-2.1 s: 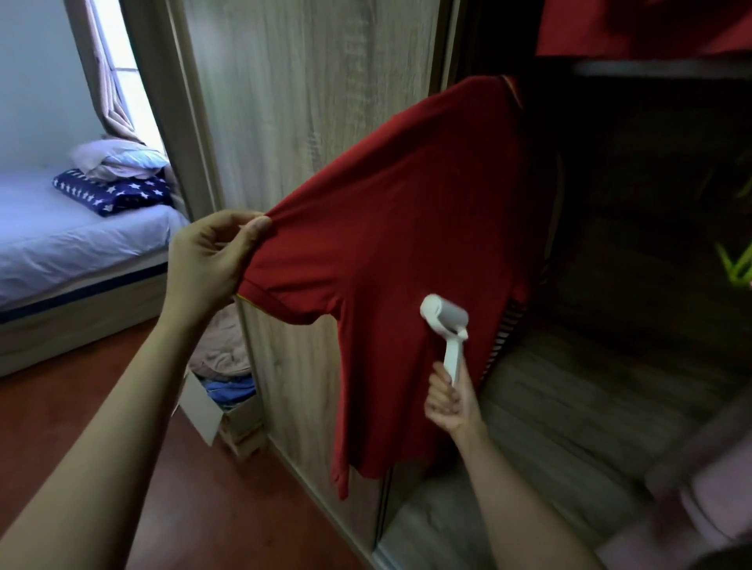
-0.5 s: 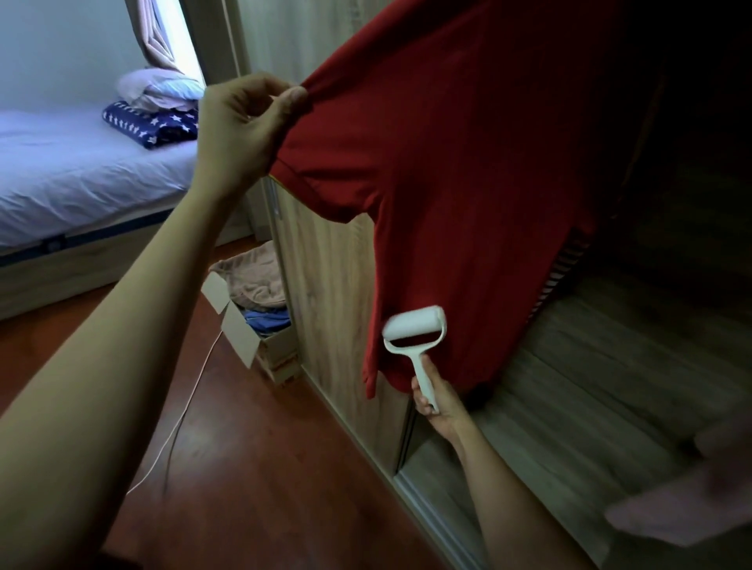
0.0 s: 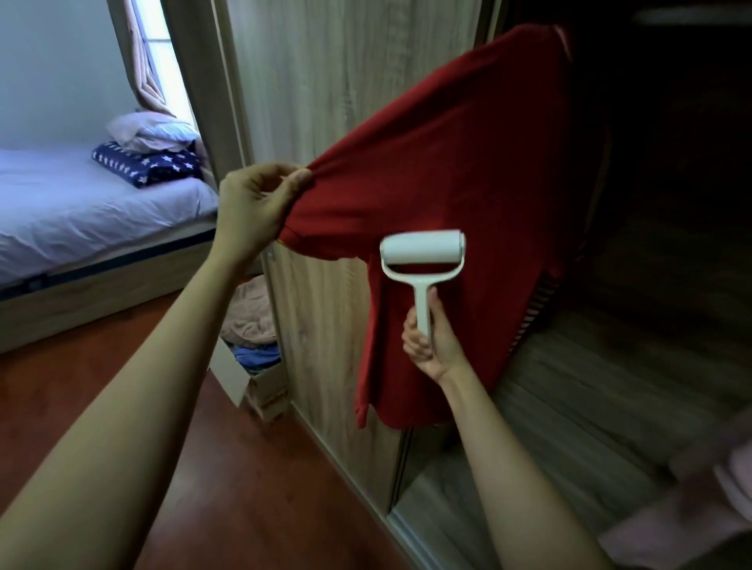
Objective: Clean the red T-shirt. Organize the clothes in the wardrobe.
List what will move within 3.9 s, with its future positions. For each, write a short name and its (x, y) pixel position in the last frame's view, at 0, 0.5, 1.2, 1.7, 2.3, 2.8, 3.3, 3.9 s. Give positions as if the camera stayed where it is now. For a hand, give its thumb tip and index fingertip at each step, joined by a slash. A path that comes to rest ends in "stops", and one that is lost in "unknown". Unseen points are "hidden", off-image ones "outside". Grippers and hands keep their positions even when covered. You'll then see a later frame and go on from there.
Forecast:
white lint roller: (418, 305) (434, 183) (520, 301) outside hidden hidden hidden hidden
red T-shirt: (454, 228) (459, 222) (579, 58) stops

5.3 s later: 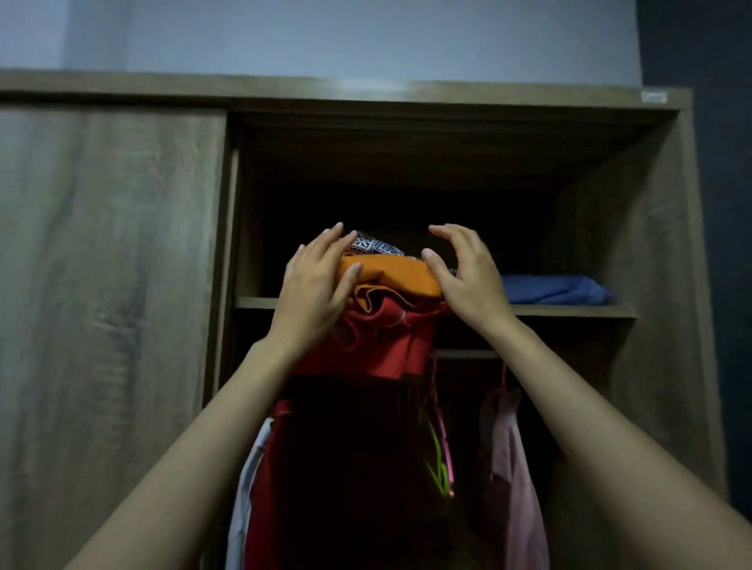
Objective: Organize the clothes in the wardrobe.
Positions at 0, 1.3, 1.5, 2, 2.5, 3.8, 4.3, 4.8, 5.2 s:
navy and white patterned garment: (376, 246) (400, 240) (402, 245) (406, 254) (479, 249) (519, 275) (520, 276) (534, 278) (534, 278)
left hand: (357, 264)/(353, 232) (376, 240)/(387, 214) (377, 250)/(391, 217) (377, 248)/(397, 214) (466, 250)/(479, 216) (528, 284)/(510, 241) (515, 281)/(498, 250) (404, 289)/(392, 248) (368, 304)/(365, 256)
right hand: (426, 250)/(430, 228) (397, 252)/(427, 209) (424, 255)/(426, 206) (439, 262)/(428, 228) (517, 236)/(492, 216) (542, 290)/(540, 241) (551, 286)/(552, 251) (453, 280)/(455, 238) (388, 293)/(395, 250)

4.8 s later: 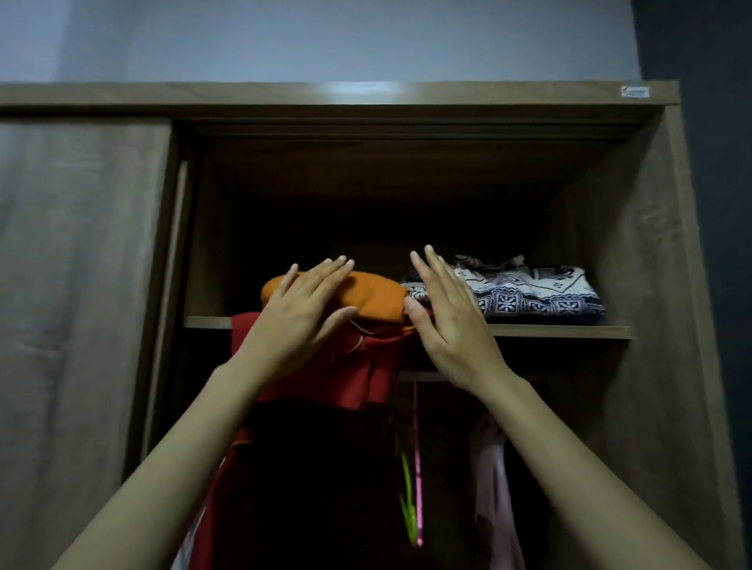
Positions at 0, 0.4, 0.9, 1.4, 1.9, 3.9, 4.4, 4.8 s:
orange T-shirt: (353, 296) (328, 298) (332, 278) (317, 273) (333, 251) outside outside outside
left hand: (355, 308)/(349, 262) (315, 324)/(318, 271) (311, 267)/(326, 253) (328, 356)/(308, 299) (329, 368)/(320, 318) (319, 377)/(313, 325) outside outside
right hand: (408, 298)/(413, 250) (339, 313)/(352, 265) (326, 295)/(349, 249) (360, 281)/(344, 249) (394, 258)/(379, 221) outside outside outside

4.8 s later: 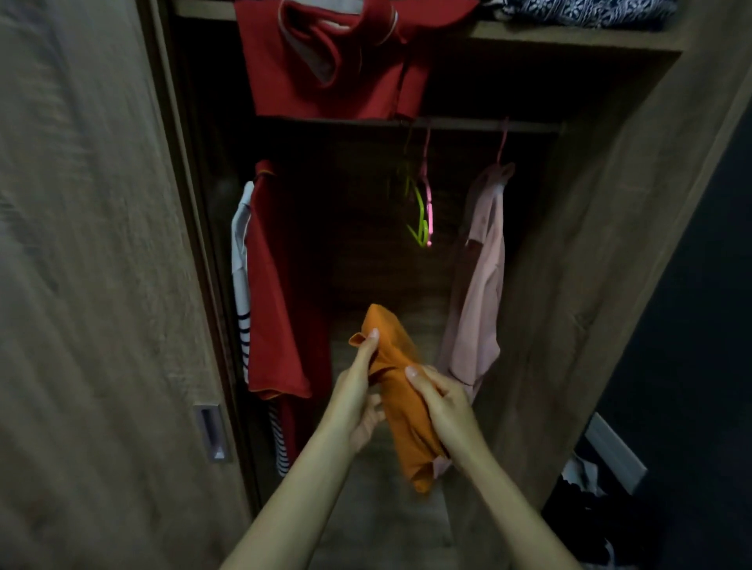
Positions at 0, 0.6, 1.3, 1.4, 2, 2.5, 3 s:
orange T-shirt: (402, 394) (404, 389) (422, 362) (425, 360) (384, 425) (372, 452) (384, 448)
left hand: (382, 333)/(396, 351) (326, 358)/(332, 358) (390, 401)/(386, 335) (401, 393)/(415, 350) (386, 285)/(398, 300) (387, 297)/(387, 316) (370, 291)/(381, 304)
right hand: (409, 370)/(395, 372) (483, 335)/(467, 329) (469, 318)/(447, 319) (470, 319)/(448, 322) (442, 370)/(429, 369) (374, 408)/(429, 339) (409, 375)/(405, 351)

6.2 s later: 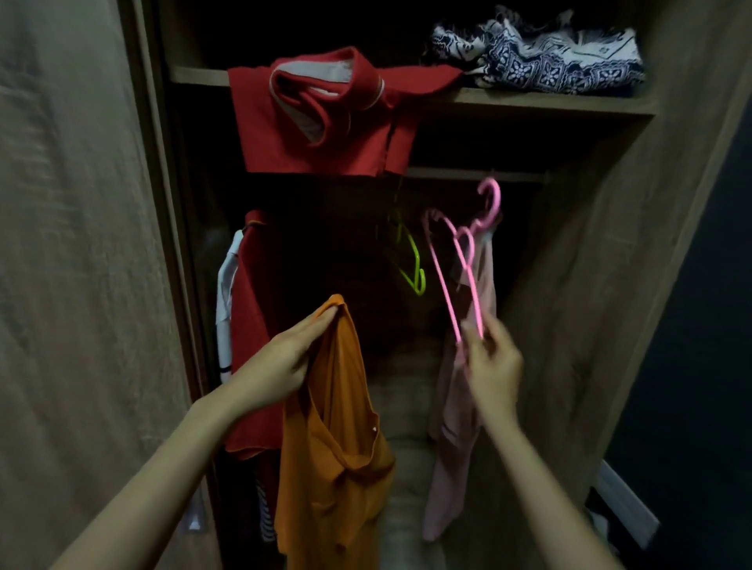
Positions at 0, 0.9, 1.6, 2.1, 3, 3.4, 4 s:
orange T-shirt: (335, 452) (339, 459) (428, 558) (365, 508) (379, 511) (399, 530) (457, 516)
pink plastic hanger: (464, 264) (474, 465) (463, 403) (453, 365) (338, 352) (413, 375) (478, 364)
left hand: (307, 352)/(333, 299) (338, 382)/(367, 335) (443, 369)/(440, 356) (439, 336)/(432, 326) (326, 323)/(329, 319) (394, 353)/(398, 327) (329, 336)/(342, 336)
right hand: (467, 325)/(475, 305) (555, 523)/(535, 494) (539, 447)/(526, 425) (418, 472)/(432, 426) (488, 395)/(506, 401) (464, 384)/(467, 378) (539, 373)/(543, 367)

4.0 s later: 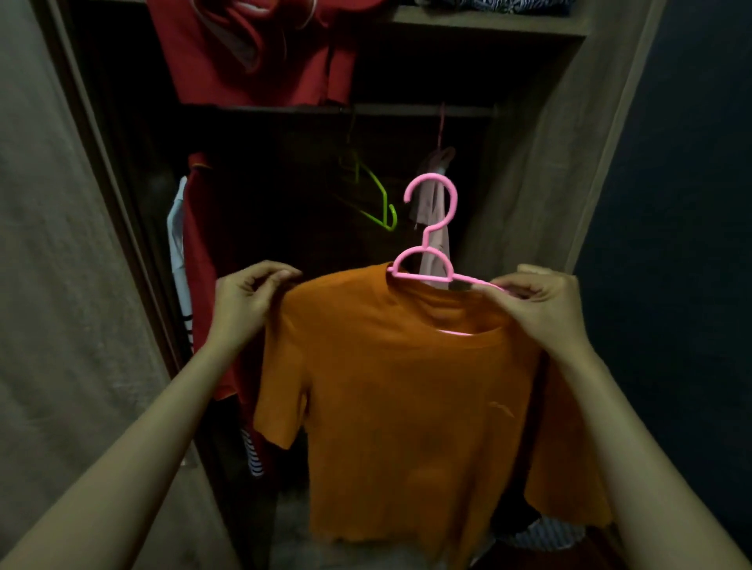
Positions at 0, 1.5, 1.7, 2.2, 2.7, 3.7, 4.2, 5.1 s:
orange T-shirt: (411, 411) (404, 430) (416, 422) (418, 398) (316, 347) (277, 298) (268, 316) (267, 294)
pink plastic hanger: (423, 280) (383, 274) (387, 270) (405, 253) (317, 217) (271, 153) (266, 156) (250, 138)
left hand: (287, 271)/(300, 271) (306, 261)/(319, 258) (288, 249)/(304, 257) (290, 265)/(289, 245) (168, 238)/(108, 193) (140, 243)/(90, 194) (141, 245)/(88, 194) (210, 100)/(153, 17)
right hand: (479, 286)/(483, 281) (497, 317)/(478, 324) (499, 305)/(485, 321) (507, 293)/(494, 304) (354, 261)/(349, 266) (285, 188)/(295, 189) (287, 223)/(295, 192) (315, 82)/(330, 17)

